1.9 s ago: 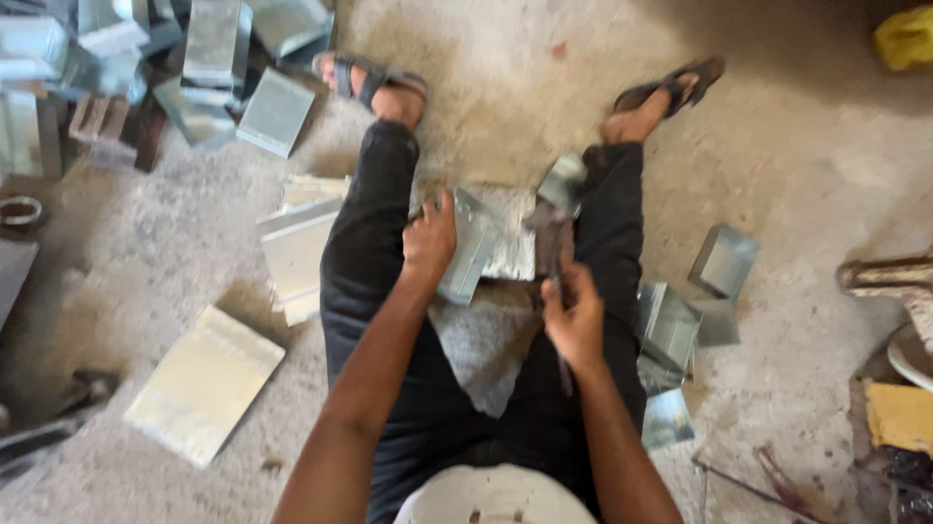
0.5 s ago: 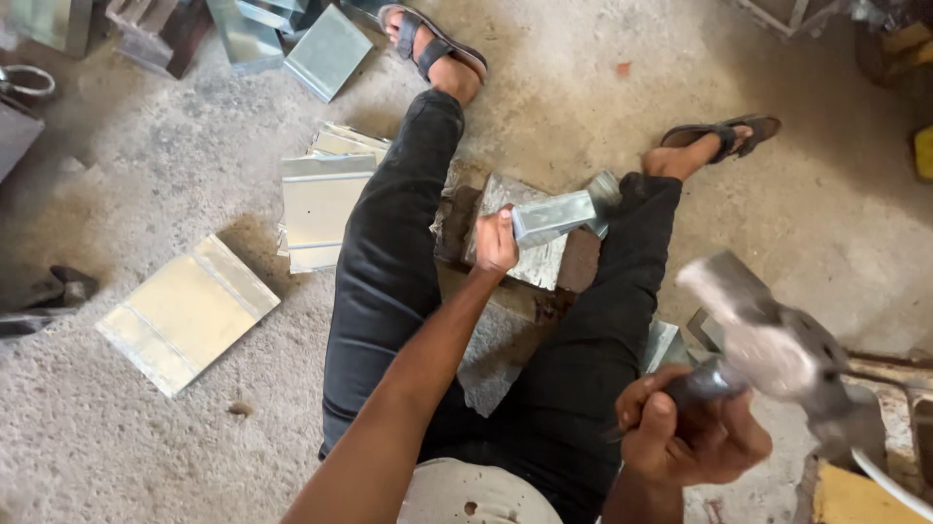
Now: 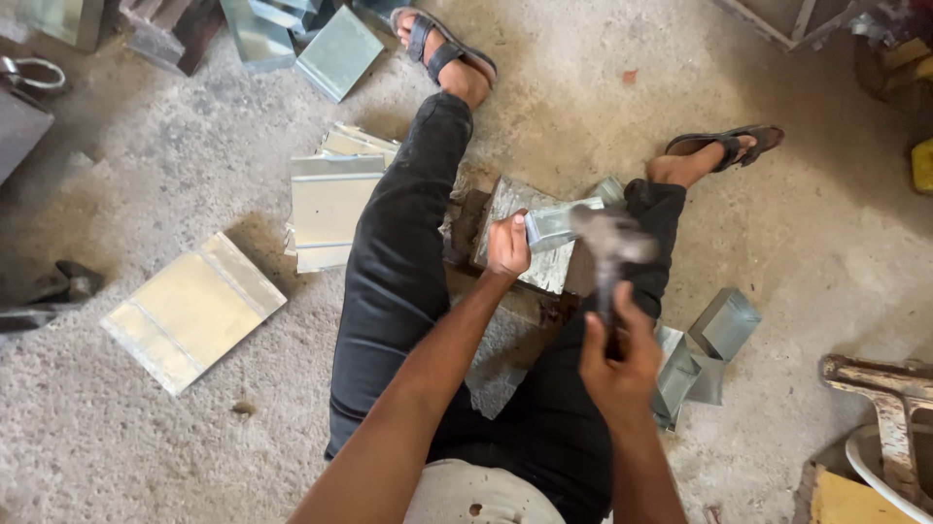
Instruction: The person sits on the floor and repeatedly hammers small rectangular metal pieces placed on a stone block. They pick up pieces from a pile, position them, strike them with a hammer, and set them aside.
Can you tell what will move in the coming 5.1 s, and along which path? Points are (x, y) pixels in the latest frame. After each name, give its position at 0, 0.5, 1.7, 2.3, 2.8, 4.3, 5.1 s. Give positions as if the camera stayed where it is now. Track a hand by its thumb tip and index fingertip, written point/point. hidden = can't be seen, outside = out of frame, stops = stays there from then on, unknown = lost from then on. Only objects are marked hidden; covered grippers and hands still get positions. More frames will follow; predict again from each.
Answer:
ball-peen hammer: (608, 284) (588, 306) (632, 283) (614, 273) (596, 326) (648, 304) (564, 256)
folded sheet-metal tray: (560, 224) (500, 204) (503, 258) (504, 257) (527, 232) (557, 230) (558, 231)
left hand: (519, 217)/(530, 219) (528, 227)/(534, 207) (518, 237)/(543, 226) (523, 229)/(542, 225) (537, 239)/(556, 220) (525, 238)/(525, 208) (520, 242)/(518, 211)
right hand: (591, 318)/(620, 287) (577, 315)/(592, 297) (617, 303)/(644, 279) (618, 295)/(623, 260) (589, 320)/(608, 300) (634, 348)/(670, 299) (558, 288)/(569, 253)

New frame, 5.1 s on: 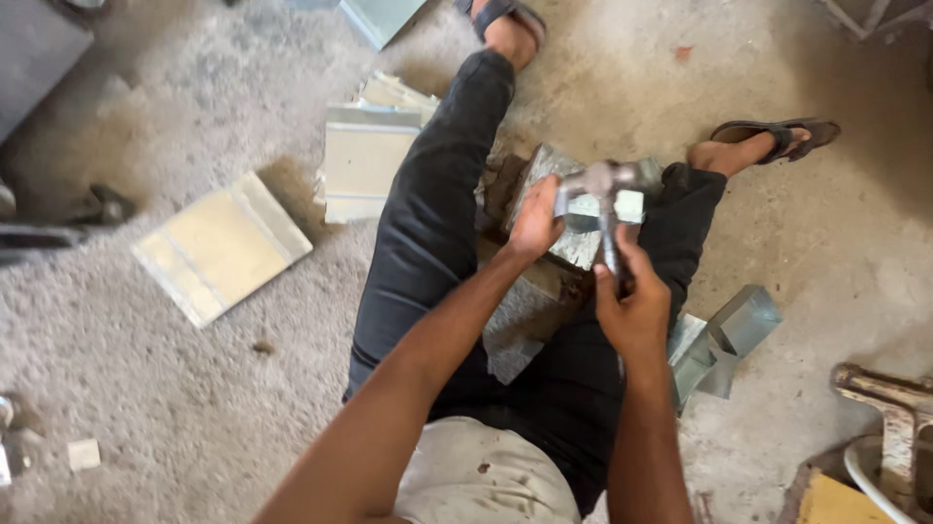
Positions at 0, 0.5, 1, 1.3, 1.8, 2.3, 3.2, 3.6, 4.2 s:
ball-peen hammer: (608, 233) (674, 293) (594, 291) (606, 310) (642, 290) (699, 320) (613, 291) (597, 290) (594, 287)
folded sheet-metal tray: (598, 208) (569, 217) (545, 177) (547, 209) (567, 215) (617, 200) (608, 201) (553, 194) (553, 212)
left hand: (556, 215)/(559, 183) (543, 193)/(542, 171) (580, 221)/(574, 197) (588, 193)/(569, 199) (619, 197)/(590, 207) (569, 187)/(570, 187) (564, 181)/(561, 199) (578, 208)/(574, 192) (521, 207)/(500, 197)
right hand: (597, 265)/(614, 231) (654, 298)/(688, 273) (575, 309)/(606, 278) (593, 312)/(618, 289) (624, 310)/(656, 290) (674, 381)/(715, 353) (605, 321)/(618, 296) (582, 297)/(601, 289) (583, 288)/(596, 282)

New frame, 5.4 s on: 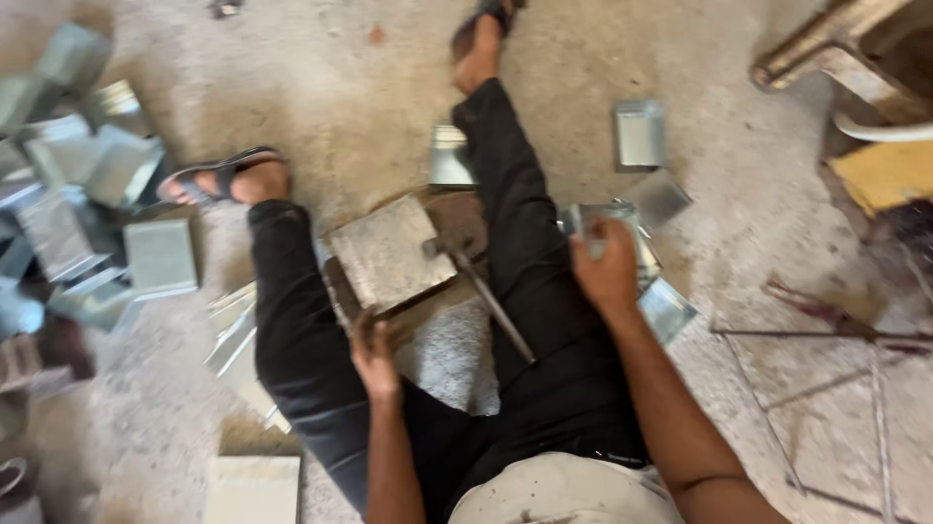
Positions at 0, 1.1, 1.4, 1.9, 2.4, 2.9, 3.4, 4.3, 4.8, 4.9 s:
ball-peen hammer: (475, 287) (473, 288) (485, 286) (489, 263) (467, 276) (447, 262) (490, 259) (463, 252) (413, 274) (385, 286)
folded sheet-metal tray: (595, 233) (389, 251) (386, 290) (395, 281) (408, 285) (406, 284) (383, 273) (384, 279) (405, 241) (408, 240)
left hand: (380, 322)/(369, 308) (385, 271)/(354, 280) (362, 280)/(352, 254) (370, 269)/(374, 233) (395, 261)/(412, 234) (395, 258)/(410, 234) (396, 249)/(393, 240) (393, 249)/(392, 247) (392, 274)/(366, 257) (399, 273)/(370, 256)
right hand: (577, 243)/(592, 225) (471, 314)/(472, 293) (459, 313)/(466, 285) (483, 284)/(478, 278) (466, 288)/(463, 250) (469, 274)/(444, 243) (490, 282)/(497, 235) (464, 259)/(449, 215) (433, 324)/(429, 258) (411, 324)/(400, 266)

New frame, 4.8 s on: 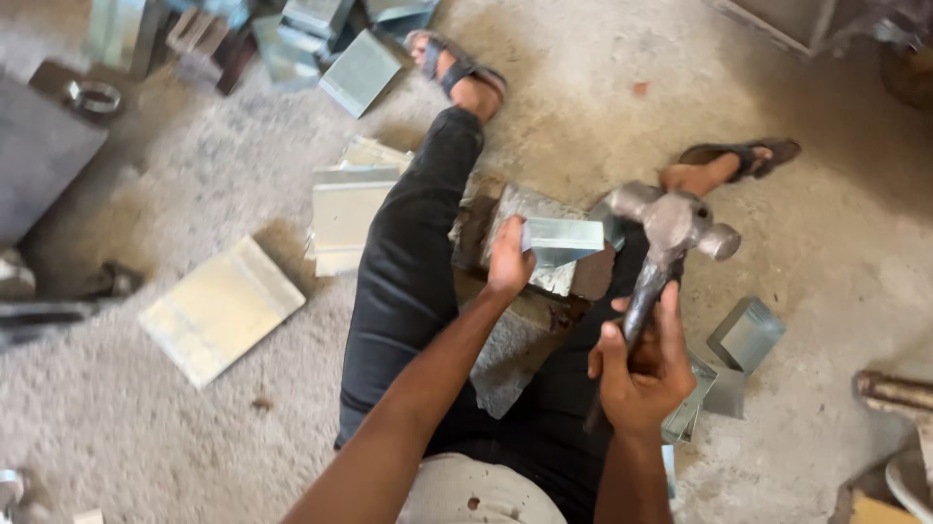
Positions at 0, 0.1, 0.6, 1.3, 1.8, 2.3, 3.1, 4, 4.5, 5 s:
ball-peen hammer: (649, 284) (599, 267) (563, 268) (706, 294) (683, 282) (608, 312) (625, 324) (678, 326) (662, 293) (651, 311)
folded sheet-metal tray: (563, 239) (564, 240) (579, 238) (564, 247) (553, 239) (545, 239) (533, 276) (541, 256) (541, 251) (548, 243)
left hand: (524, 249)/(524, 220) (527, 254)/(527, 223) (537, 252)/(539, 223) (529, 245)/(536, 211) (517, 242)/(528, 218) (512, 236)/(522, 212) (546, 246)/(570, 236) (563, 253)/(570, 241) (572, 242)/(569, 240) (562, 235)/(575, 219)
right hand: (610, 327)/(665, 284) (576, 308)/(620, 265) (559, 284)/(581, 242) (679, 332)/(730, 296) (660, 319)/(699, 284) (598, 328)/(620, 299) (607, 338)/(636, 316) (656, 351)/(691, 326) (649, 306)/(678, 279) (633, 335)/(662, 305)

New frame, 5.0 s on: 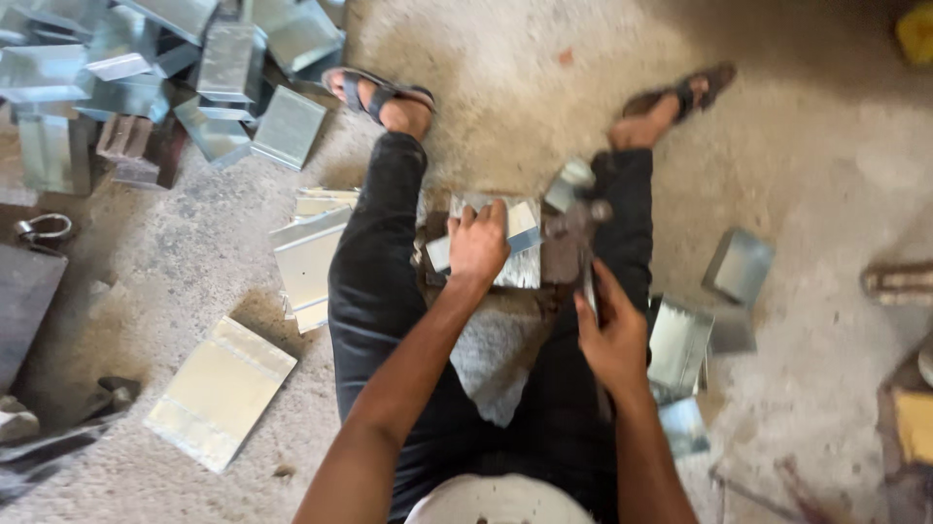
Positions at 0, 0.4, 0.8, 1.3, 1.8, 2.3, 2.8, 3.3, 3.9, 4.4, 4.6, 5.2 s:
ball-peen hammer: (586, 274) (382, 302) (370, 323) (556, 312) (599, 298) (622, 302) (732, 336) (463, 269) (367, 320) (532, 289) (508, 309) (560, 312)
folded sheet-metal tray: (483, 239) (525, 216) (527, 218) (484, 253) (488, 241) (480, 223) (536, 215) (534, 216) (525, 221) (490, 248) (498, 253) (496, 235)
left hand: (493, 227)/(499, 208) (499, 235)/(489, 215) (503, 237)/(494, 219) (469, 233)/(451, 195) (525, 259)/(510, 232) (518, 229)/(503, 228) (490, 217)/(497, 215) (495, 223)/(496, 216) (487, 217)/(495, 225) (531, 218)/(519, 236) (531, 219)/(517, 237) (487, 236)/(471, 219)
right hand: (577, 301)/(595, 264) (557, 298)/(581, 252) (532, 273)/(542, 232) (574, 300)/(589, 270) (567, 316)/(585, 291) (566, 317)/(587, 288) (708, 357)/(799, 343) (583, 305)/(604, 267) (553, 313)/(561, 273) (586, 308)/(615, 271) (574, 307)/(595, 274) (538, 322)/(555, 294)

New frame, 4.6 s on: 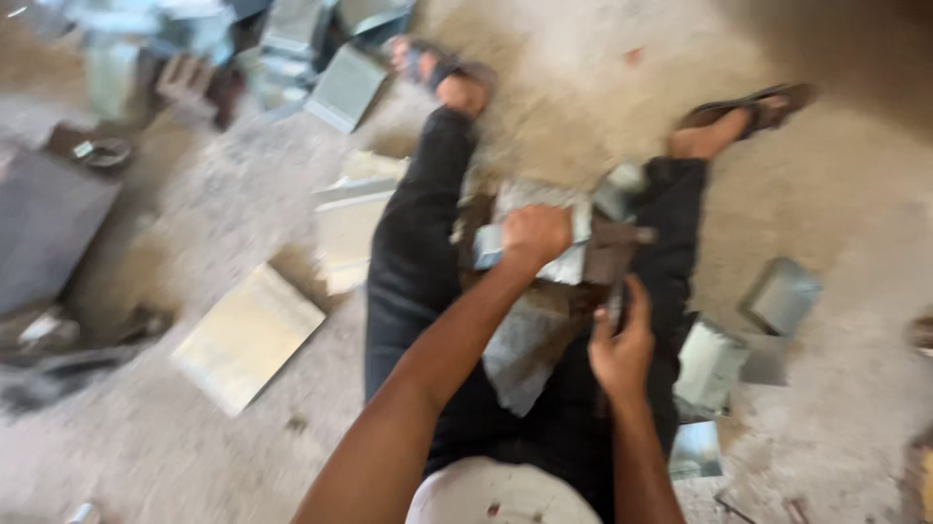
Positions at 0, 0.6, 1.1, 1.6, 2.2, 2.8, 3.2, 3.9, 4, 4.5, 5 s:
ball-peen hammer: (617, 291) (601, 306) (624, 293) (586, 302) (690, 301) (690, 301) (650, 288) (606, 275) (616, 257) (570, 252) (585, 244)
folded sheet-metal tray: (531, 236) (532, 218) (504, 238) outside outside outside outside outside outside hidden hidden
folded sheet-metal tray: (709, 365) (709, 365) (709, 365) (709, 365) (709, 365) (714, 275) (544, 224) (501, 226) (493, 238) (495, 236) (503, 225)
left hand: (568, 208)/(549, 224) (520, 217)/(507, 196) (473, 242)/(452, 211) (470, 134)/(419, 85) (485, 248)/(457, 217) (485, 232)/(477, 208) (493, 238)/(492, 214) (492, 201)/(521, 179) (495, 210)/(527, 195) (501, 210)/(531, 190) (508, 202)/(533, 189)
right hand: (602, 304)/(632, 275) (553, 312)/(574, 288) (539, 302)/(571, 271) (535, 290)/(570, 262) (626, 318)/(639, 296) (689, 290)/(697, 288) (558, 255)/(559, 237) (569, 284)/(587, 259) (574, 277)/(601, 243) (561, 270)/(586, 238) (571, 265)/(586, 239)

